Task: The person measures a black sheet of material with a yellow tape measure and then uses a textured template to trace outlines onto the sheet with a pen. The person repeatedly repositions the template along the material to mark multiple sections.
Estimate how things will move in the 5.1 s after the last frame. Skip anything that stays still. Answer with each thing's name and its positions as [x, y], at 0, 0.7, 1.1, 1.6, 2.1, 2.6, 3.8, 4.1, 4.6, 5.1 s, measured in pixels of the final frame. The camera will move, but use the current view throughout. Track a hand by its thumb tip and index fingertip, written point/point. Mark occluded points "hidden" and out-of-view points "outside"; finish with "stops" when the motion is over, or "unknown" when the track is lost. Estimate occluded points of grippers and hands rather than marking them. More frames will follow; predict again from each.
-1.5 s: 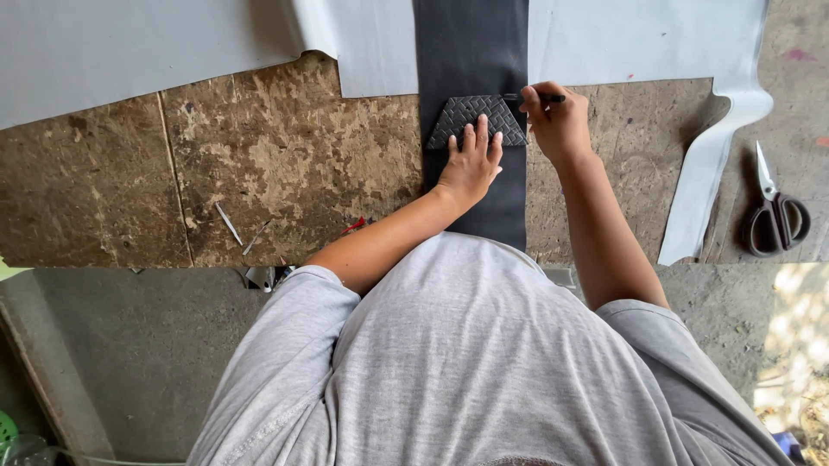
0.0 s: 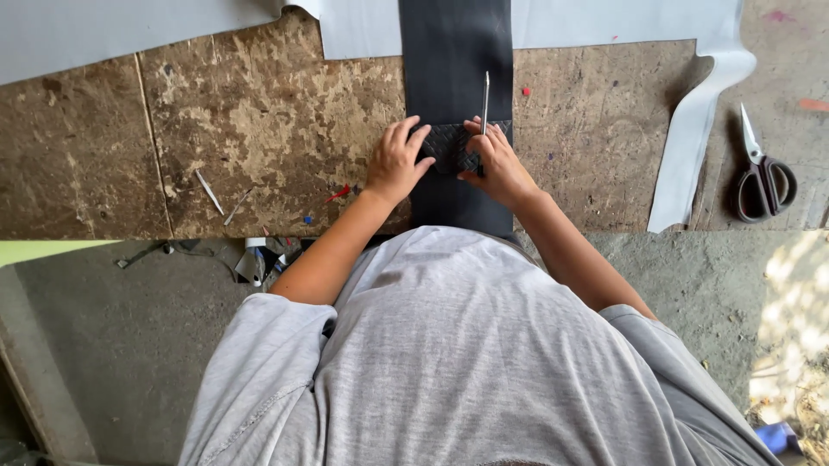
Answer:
black textured trapezoid template: [456, 148] [460, 143] [460, 141] [463, 139] [467, 135] [465, 126] [462, 125] [460, 125] [460, 179] [446, 197]
black and silver pen: [484, 119] [523, 117] [524, 115] [525, 114] [550, 110] [459, 160] [529, 146] [528, 122] [552, 169] [558, 153]
left hand: [431, 160]/[428, 126] [420, 139]/[417, 124] [421, 138]/[417, 123] [421, 130]/[423, 123] [466, 124]/[477, 122] [450, 129]/[469, 118] [480, 114]/[448, 119] [477, 116]/[447, 117] [454, 177]/[445, 172] [453, 203]/[463, 158]
right hand: [455, 177]/[469, 149] [477, 169]/[503, 142] [477, 166]/[503, 140] [478, 166]/[504, 140] [500, 144]/[522, 123] [446, 158]/[440, 150] [524, 135]/[514, 139] [524, 111]/[517, 114] [541, 161]/[534, 166] [535, 153]/[528, 162]

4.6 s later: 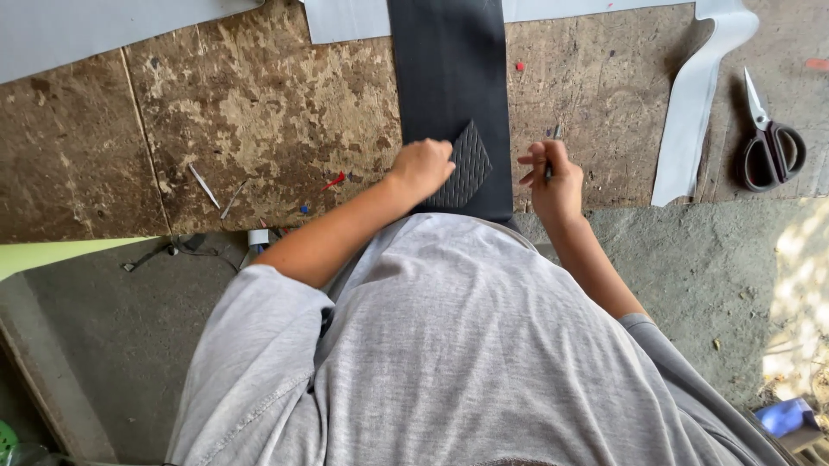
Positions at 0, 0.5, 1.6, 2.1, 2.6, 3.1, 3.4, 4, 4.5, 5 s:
black textured trapezoid template: [460, 170] [446, 189] [452, 133] [454, 130] [456, 130] [459, 131] [459, 131] [456, 131] [454, 130] [451, 126]
black and silver pen: [552, 153] [557, 136] [528, 126] [533, 125] [534, 125] [535, 124] [536, 125] [522, 122] [520, 119] [460, 105]
left hand: [453, 168]/[444, 163] [453, 194]/[461, 147] [416, 161]/[420, 149] [418, 159]/[421, 148] [419, 158]/[422, 148] [420, 157]/[423, 147] [421, 158]/[424, 148] [420, 157]/[423, 148] [467, 161]/[472, 148] [463, 153]/[467, 148]
right hand: [540, 146]/[534, 151] [533, 138]/[527, 147] [488, 151]/[503, 148] [490, 149]/[507, 146] [492, 150]/[507, 147] [493, 149]/[509, 147] [494, 150]/[510, 146] [488, 149]/[498, 145] [486, 149]/[497, 143] [439, 93]/[435, 112]

